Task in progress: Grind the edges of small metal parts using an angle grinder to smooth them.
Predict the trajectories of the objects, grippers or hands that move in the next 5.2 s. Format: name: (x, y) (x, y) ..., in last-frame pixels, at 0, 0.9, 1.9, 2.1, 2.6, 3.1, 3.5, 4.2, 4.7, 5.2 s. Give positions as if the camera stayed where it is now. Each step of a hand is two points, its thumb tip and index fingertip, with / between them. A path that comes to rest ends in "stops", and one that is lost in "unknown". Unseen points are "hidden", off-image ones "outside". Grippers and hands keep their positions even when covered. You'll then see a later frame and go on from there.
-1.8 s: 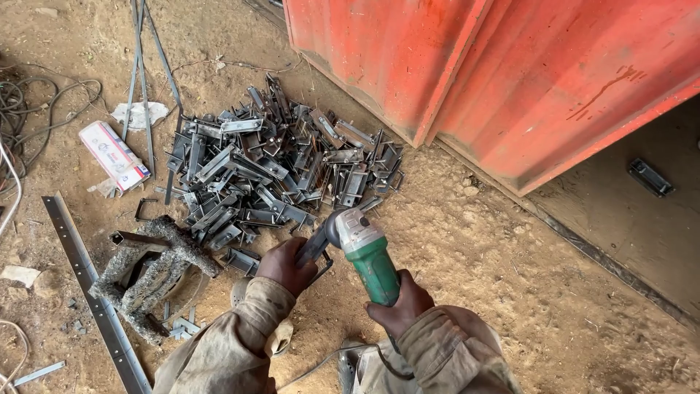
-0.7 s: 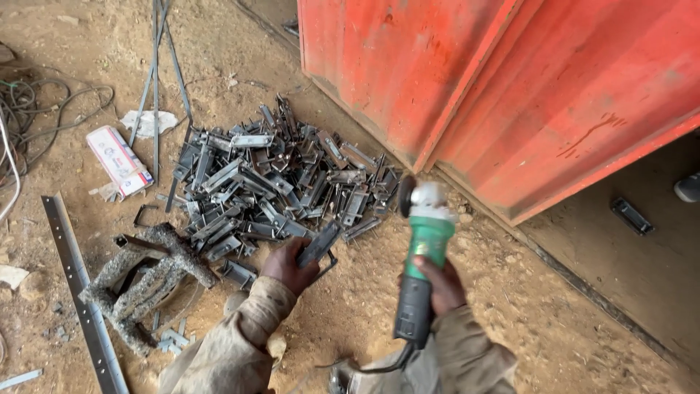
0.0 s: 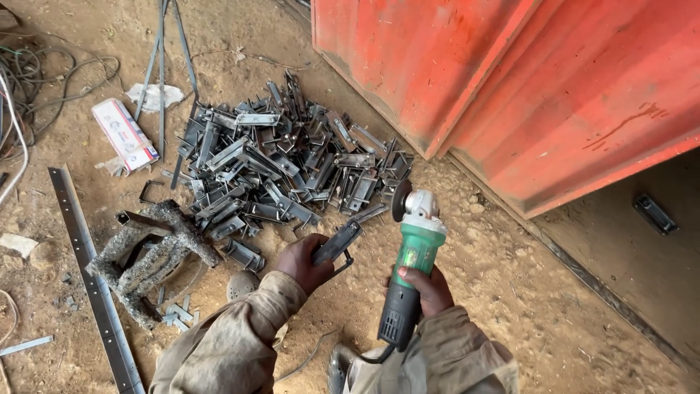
green angle grinder: (415, 258) (378, 272) stops
steel latch bracket: (336, 244) (325, 237) (321, 231) (322, 231) (323, 230) (323, 233) (320, 228) (325, 233) (324, 227) (324, 235)
left hand: (328, 265)/(330, 249) (321, 255)/(320, 244) (318, 249)/(316, 237) (319, 248)/(314, 238) (320, 248)/(315, 238) (320, 251)/(318, 239) (316, 245)/(314, 232) (321, 250)/(320, 238) (318, 242)/(315, 228) (322, 246)/(318, 242)
right hand: (400, 272)/(398, 267) (362, 288)/(372, 276) (365, 289)/(374, 280) (366, 288)/(375, 277) (366, 288)/(378, 277) (366, 289)/(377, 280) (365, 293)/(374, 280) (367, 289)/(385, 278) stops

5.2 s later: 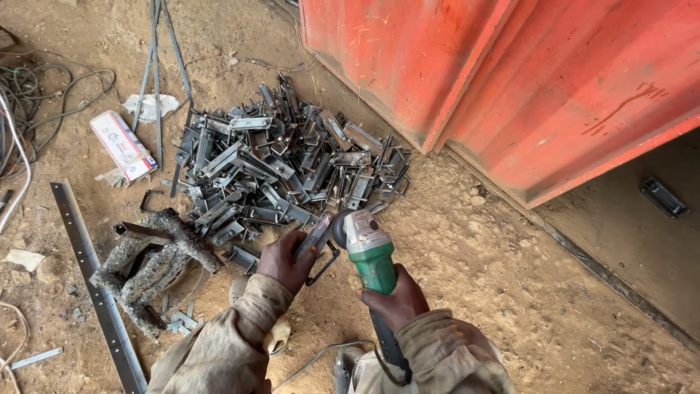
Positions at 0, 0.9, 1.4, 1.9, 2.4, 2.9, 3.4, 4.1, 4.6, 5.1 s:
green angle grinder: (375, 271) (371, 277) (369, 284) (377, 278) (385, 275) (365, 288) (370, 287) (367, 288) (374, 282) (374, 283)
steel latch bracket: (315, 238) (306, 231) (280, 225) (309, 236) (312, 242) (304, 235) stops
left hand: (312, 250)/(310, 245) (283, 223)/(298, 230) (271, 212)/(276, 227) (296, 223)/(303, 236) (301, 223)/(314, 237) (280, 214)/(304, 228) (279, 214)/(307, 231) (276, 217)/(302, 235) (279, 214)/(296, 232) (281, 215)/(295, 237)
right hand: (358, 293)/(376, 280) (355, 300)/(371, 288) (354, 310)/(368, 294) (362, 301)/(371, 285) (367, 296)/(381, 282) (351, 313)/(357, 291) (355, 310)/(359, 290) (354, 314)/(358, 293) (361, 307)/(365, 290) (361, 307)/(364, 290)

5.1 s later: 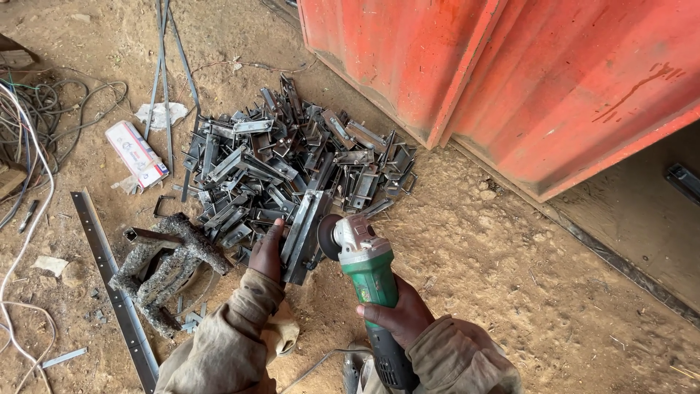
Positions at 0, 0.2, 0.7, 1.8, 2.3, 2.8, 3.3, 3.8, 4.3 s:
green angle grinder: (373, 282) (372, 283) (375, 284) (386, 274) (384, 274) (392, 271) (389, 274) (392, 272) (398, 267)
steel latch bracket: (305, 236) (301, 232) (300, 230) (310, 246) (305, 242) (308, 242) (313, 249) (311, 254) (316, 245)
left hand: (279, 217)/(294, 239) (274, 218)/(296, 239) (270, 213)/(282, 232) (269, 214)/(320, 238) (258, 215)/(309, 240) (250, 212)/(298, 227) (268, 213)/(315, 248) (271, 213)/(314, 250) (282, 223)/(306, 243)
right hand: (360, 307)/(364, 289) (360, 308)/(366, 295) (362, 310)/(367, 293) (369, 299)/(391, 279) (367, 300)/(387, 277) (375, 294)/(395, 277) (373, 298)/(394, 276) (375, 296)/(397, 277) (379, 290)/(400, 275)

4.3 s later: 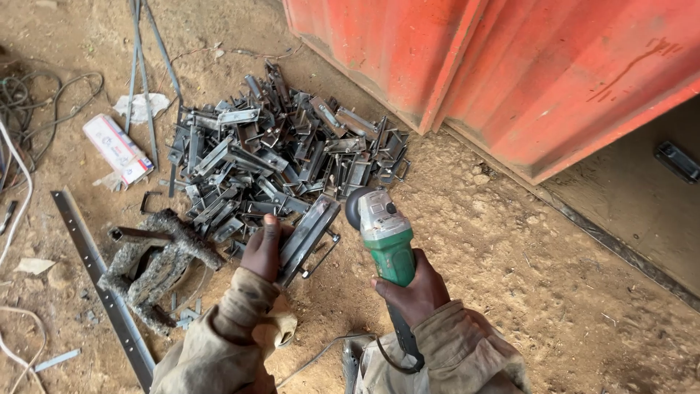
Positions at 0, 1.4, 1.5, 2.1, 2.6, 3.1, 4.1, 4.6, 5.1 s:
green angle grinder: (393, 257) (382, 266) (390, 262) (387, 262) (389, 261) (371, 276) stops
steel latch bracket: (307, 239) (311, 230) (306, 229) (315, 237) (309, 234) (290, 219) (295, 222) (302, 226) (295, 219)
left hand: (271, 217)/(298, 236) (288, 228)/(290, 254) (279, 222)/(289, 249) (295, 231)/(294, 261) (290, 225)/(301, 249) (277, 224)/(288, 221) (268, 218)/(293, 219) (278, 220)/(300, 223) (270, 216)/(291, 219)
right hand: (374, 282)/(394, 266) (366, 293)/(383, 275) (373, 287)/(390, 275) (368, 286)/(387, 274) (369, 284)/(387, 271) (359, 307)/(373, 286) (352, 311)/(367, 290) stops

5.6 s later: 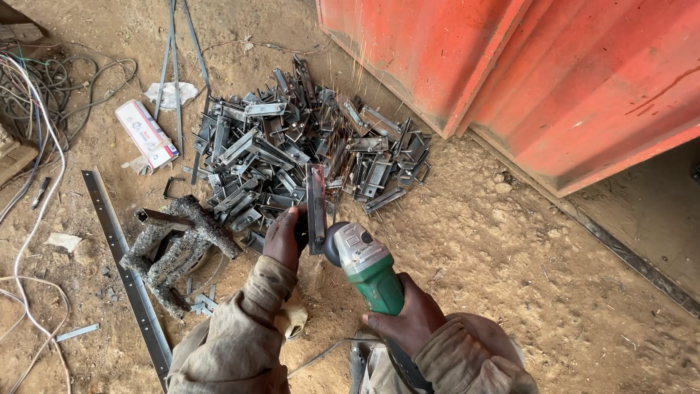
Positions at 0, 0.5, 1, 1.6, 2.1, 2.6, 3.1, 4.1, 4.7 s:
green angle grinder: (378, 287) (380, 286) (379, 285) (376, 286) (376, 288) (387, 284) (401, 273) (406, 271) (386, 284)
steel latch bracket: (316, 209) (314, 208) (311, 206) (311, 206) (309, 205) (299, 201) (288, 193) (276, 204) (306, 229)
left hand: (294, 210)/(312, 207) (291, 210)/(311, 206) (289, 211)/(306, 204) (287, 210)/(305, 204) (284, 209)/(305, 201) (287, 204)/(294, 199) (274, 202)/(288, 188) (270, 209)/(272, 209) (288, 208)/(300, 218)
right hand: (365, 316)/(382, 297) (365, 315)/(384, 295) (366, 316)/(384, 295) (364, 317)/(383, 296) (364, 318)/(381, 299) (373, 311)/(380, 294) (387, 298)/(397, 289) (391, 293)/(398, 284) (373, 312)/(380, 294)

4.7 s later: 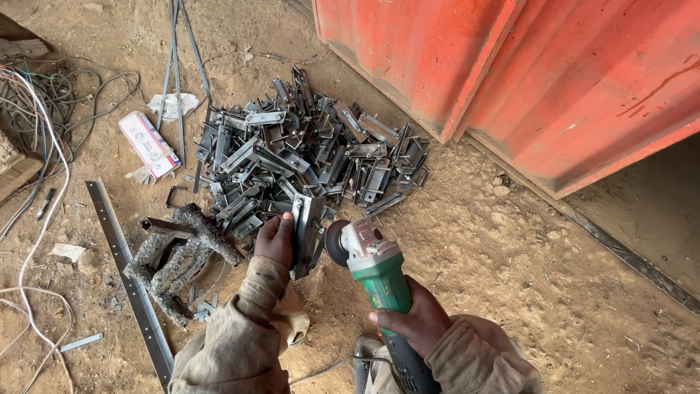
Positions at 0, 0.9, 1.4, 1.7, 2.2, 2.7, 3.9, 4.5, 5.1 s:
steel latch bracket: (306, 234) (315, 247) (319, 247) (315, 243) (319, 246) (318, 246) stops
left hand: (288, 214)/(300, 224) (291, 212)/(309, 223) (299, 214)/(310, 235) (292, 213)/(309, 214) (296, 213)/(304, 235) (293, 211)/(320, 217) (296, 213)/(309, 214) (297, 212)/(310, 221) (297, 214)/(311, 220)
right hand: (372, 314)/(379, 296) (368, 316)/(377, 297) (368, 319)/(377, 298) (363, 325)/(372, 305) (366, 324)/(371, 304) (366, 324)/(370, 300) (363, 321)/(376, 300) (368, 317)/(376, 295) (368, 316)/(380, 296)

